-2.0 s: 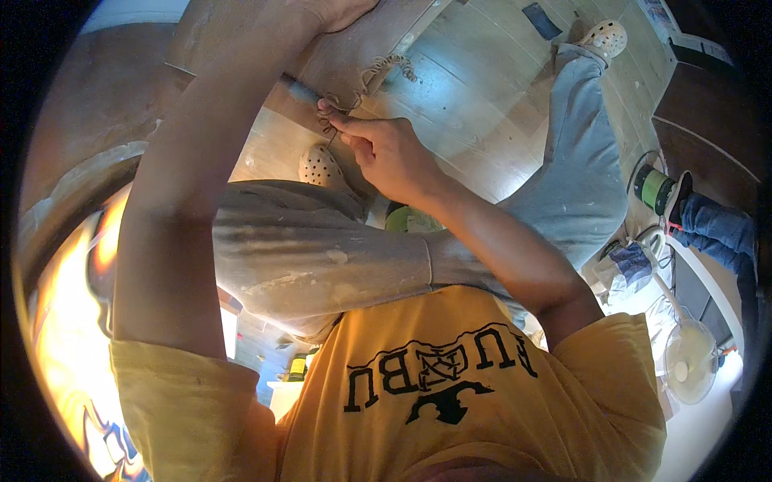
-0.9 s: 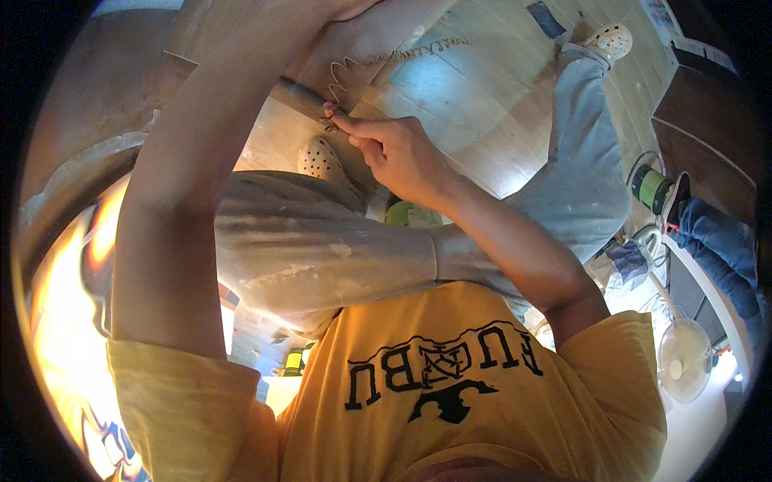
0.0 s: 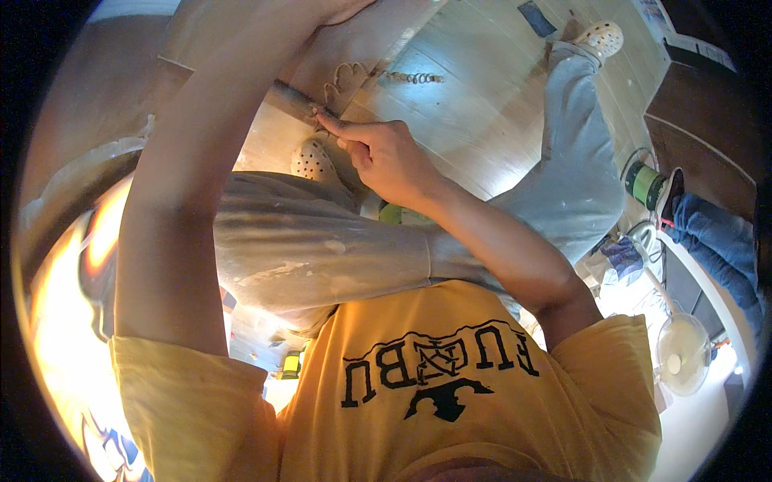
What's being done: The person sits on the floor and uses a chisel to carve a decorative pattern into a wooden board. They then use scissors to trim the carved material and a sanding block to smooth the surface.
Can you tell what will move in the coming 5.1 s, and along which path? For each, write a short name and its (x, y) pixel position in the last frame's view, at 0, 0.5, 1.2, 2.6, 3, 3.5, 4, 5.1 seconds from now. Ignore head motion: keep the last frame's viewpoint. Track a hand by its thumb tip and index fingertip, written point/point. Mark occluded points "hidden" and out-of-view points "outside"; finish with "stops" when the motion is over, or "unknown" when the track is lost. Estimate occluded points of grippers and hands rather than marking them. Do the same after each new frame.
metal file with wooden handle: (317, 111) (325, 115) (317, 118) outside stops
long brown wooden board: (344, 46) (343, 47) (341, 48) outside outside outside outside outside
right hand: (351, 143)/(321, 113) (363, 152)/(334, 120) (352, 141)/(315, 113) unknown

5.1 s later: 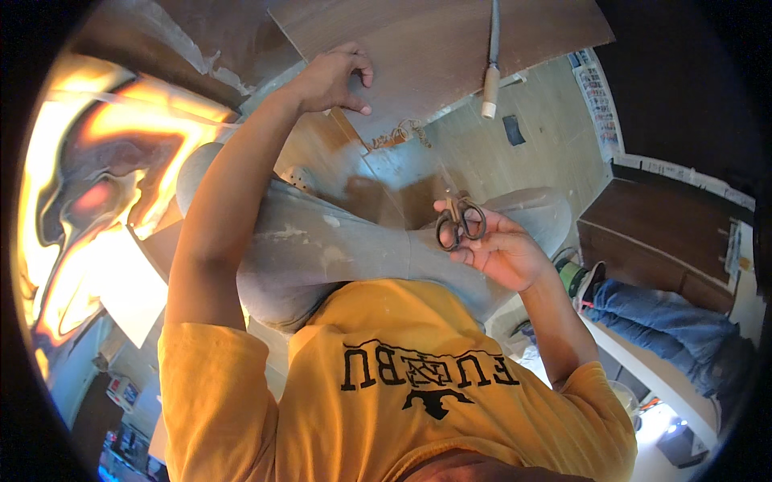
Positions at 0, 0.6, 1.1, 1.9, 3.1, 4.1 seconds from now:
black-handled scissors: (457, 217) (320, 159) (339, 167) (360, 176) (373, 159) (367, 157)
long brown wooden board: (446, 48) (439, 46) (427, 50) (421, 46) (422, 41) (420, 39)
left hand: (365, 109)/(362, 80) (368, 106)/(370, 79) (361, 103)/(372, 78) (365, 103)/(373, 77) (378, 101)/(386, 77) (379, 101)/(387, 78)
right hand: (480, 234)/(444, 206) (377, 186)/(370, 183) (334, 181)/(316, 174) (375, 173)/(361, 169) (379, 144)/(397, 187) (381, 156)/(397, 187)

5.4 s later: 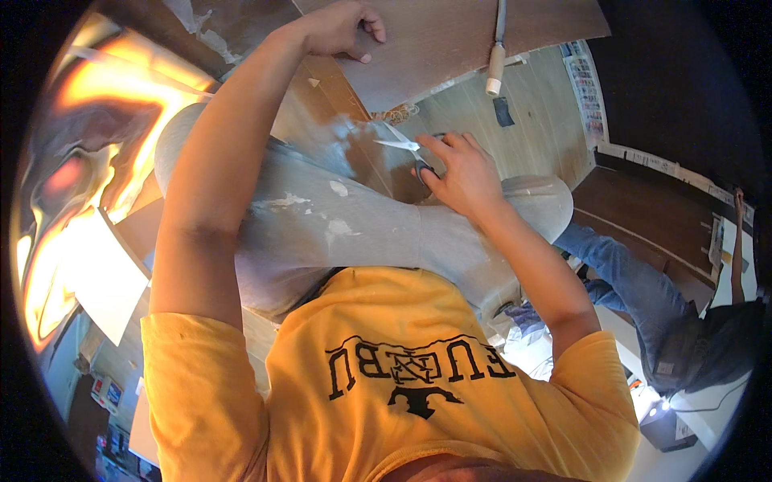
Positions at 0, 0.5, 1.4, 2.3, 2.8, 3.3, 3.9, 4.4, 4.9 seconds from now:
metal file with wooden handle: (499, 36) (499, 36) (499, 36) (499, 36) (499, 36) (499, 36) (419, 17) outside (545, 55)
black-handled scissors: (411, 147) (399, 135) (438, 168) (606, 188) (596, 180) (567, 65) (535, 17) stops
long brown wooden board: (458, 34) (457, 35) (446, 36) outside outside (439, 3) stops
left hand: (365, 59)/(377, 39) (365, 60)/(376, 40) (364, 61)/(376, 38) (331, 34)/(318, 31) (234, 95)/(234, 96) (304, 64)/(280, 38) (395, 44)/(384, 27) (384, 35)/(377, 18) (511, 90)/(511, 53)
right hand: (425, 173)/(422, 140) (416, 155)/(415, 128) (450, 184)/(438, 155) (585, 184)/(595, 167) (579, 173)/(590, 156) (551, 83)/(559, 66) (541, 81)/(544, 80) (528, 94)/(530, 94) (582, 41)/(575, 26)

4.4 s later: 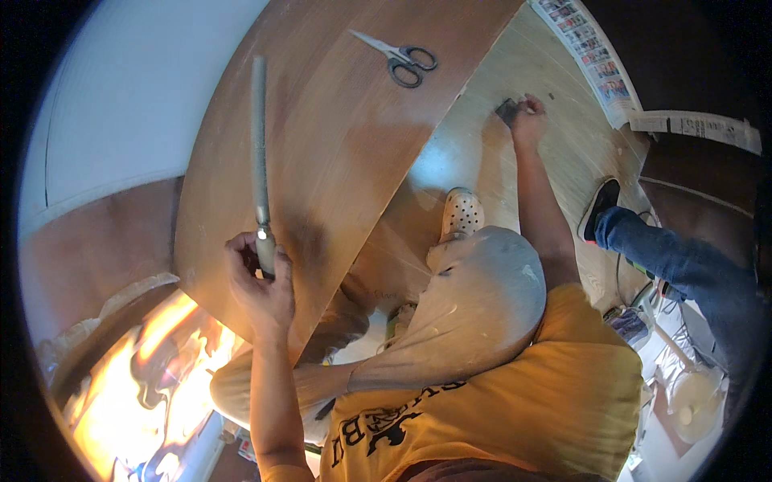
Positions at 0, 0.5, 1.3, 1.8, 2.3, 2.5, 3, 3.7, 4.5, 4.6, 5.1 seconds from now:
metal file with wooden handle: (262, 207) (465, 100) (418, 207) (440, 178) (402, 229) (432, 189) (360, 280) (352, 294) (423, 214) (427, 201) (406, 222)
left hand: (278, 245)/(261, 238) (410, 229)/(378, 188) (304, 324)/(312, 316) (244, 279)/(221, 248) (242, 279)/(217, 249) (243, 277)/(221, 246) (247, 274)/(226, 248) (253, 275)/(231, 255) (257, 280)/(234, 252) (258, 278)/(236, 250) (254, 280)/(229, 247)
right hand: (516, 99)/(521, 95) (446, 81)/(434, 48) (398, 243)/(407, 224) (419, 206)/(453, 210) (390, 252)/(414, 251) (413, 216)/(442, 216) (357, 291)/(377, 280) (348, 308)/(365, 296) (406, 242)/(424, 237) (417, 221)/(438, 220) (394, 234)/(418, 236)

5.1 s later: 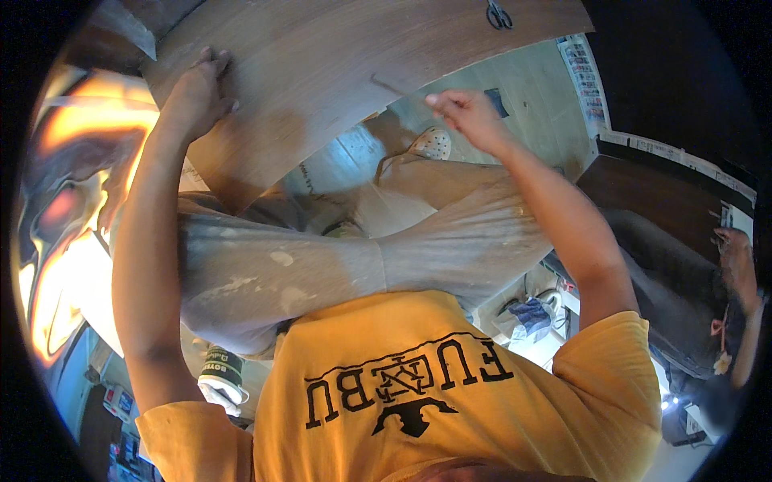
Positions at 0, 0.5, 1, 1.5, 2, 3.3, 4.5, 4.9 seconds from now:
metal file with wooden handle: (428, 102) (431, 100) (414, 99) (407, 103) (432, 13) (304, 11) stops
dark piece of sandpaper: (496, 102) (496, 102) (496, 102) (496, 102) hidden (544, 108) (457, 73) (486, 72)
left hand: (224, 101)/(222, 54) (220, 103)/(220, 52) (217, 104)/(216, 54) (223, 99)/(215, 56) (449, 48)/(433, 43) (453, 155)/(477, 135) (331, 69)/(348, 41) (329, 66)/(346, 40)
right hand: (424, 101)/(432, 118) (426, 96)/(433, 111) (419, 96)/(429, 112) (408, 100)/(414, 113) (482, 18)/(467, 11) (547, 102)/(552, 90) (447, 102)/(442, 67) (478, 90)/(471, 64)

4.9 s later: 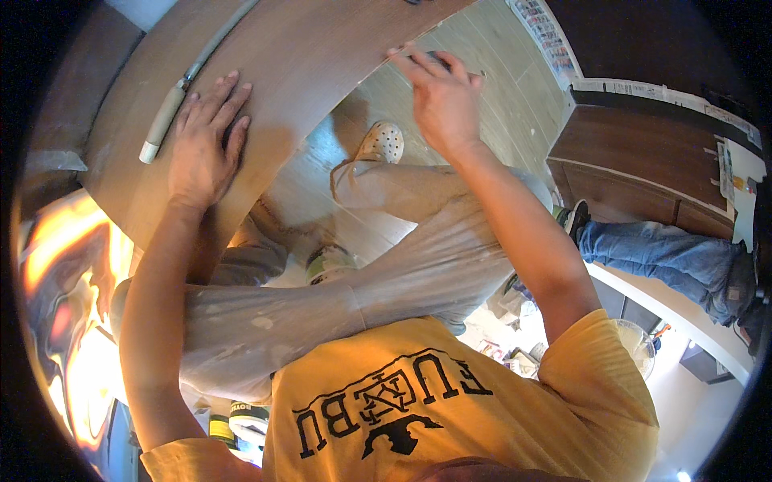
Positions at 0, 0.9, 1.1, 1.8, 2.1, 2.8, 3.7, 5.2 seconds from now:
dark piece of sandpaper: (420, 57) (431, 65) (419, 76) (395, 65) (407, 67) (383, 75) (382, 59) hidden
left hand: (238, 118)/(246, 83) (236, 120)/(245, 83) (236, 119)/(245, 84) (238, 118)/(247, 81) (239, 117)/(246, 81) (240, 117)/(247, 81) (239, 114)/(244, 83) (212, 121)/(225, 99)
right hand: (411, 84)/(394, 57) (411, 71)/(415, 59) (401, 77)/(395, 68) (388, 79)/(376, 77) (399, 71)/(388, 67) (377, 92)/(364, 89) (393, 96)/(366, 59) (299, 195)/(251, 199)

